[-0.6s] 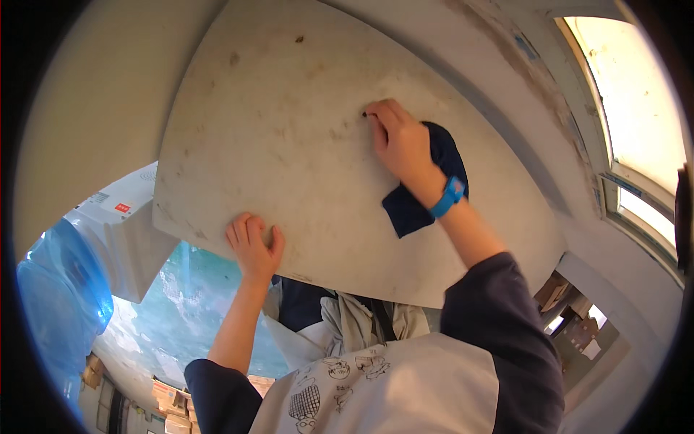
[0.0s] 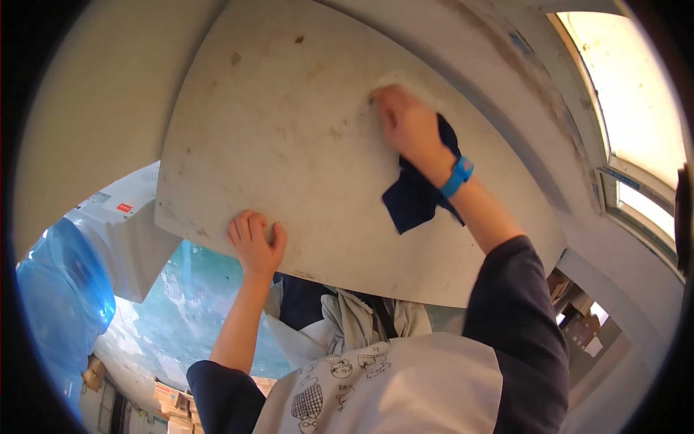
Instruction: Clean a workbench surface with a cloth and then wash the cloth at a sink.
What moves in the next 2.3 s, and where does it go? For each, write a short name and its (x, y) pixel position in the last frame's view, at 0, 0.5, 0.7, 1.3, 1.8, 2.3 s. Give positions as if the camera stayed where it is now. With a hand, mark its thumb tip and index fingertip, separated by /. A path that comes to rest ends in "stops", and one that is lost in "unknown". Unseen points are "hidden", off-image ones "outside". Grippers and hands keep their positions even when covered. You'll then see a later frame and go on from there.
dark navy cloth: (427, 171) (431, 171) (431, 161) (425, 152) (424, 149) (422, 161)
right hand: (387, 100)/(382, 96) (371, 108)/(369, 103) (388, 71)/(389, 67) (370, 61)/(370, 59) (383, 75)/(384, 72) (372, 84)/(372, 80)

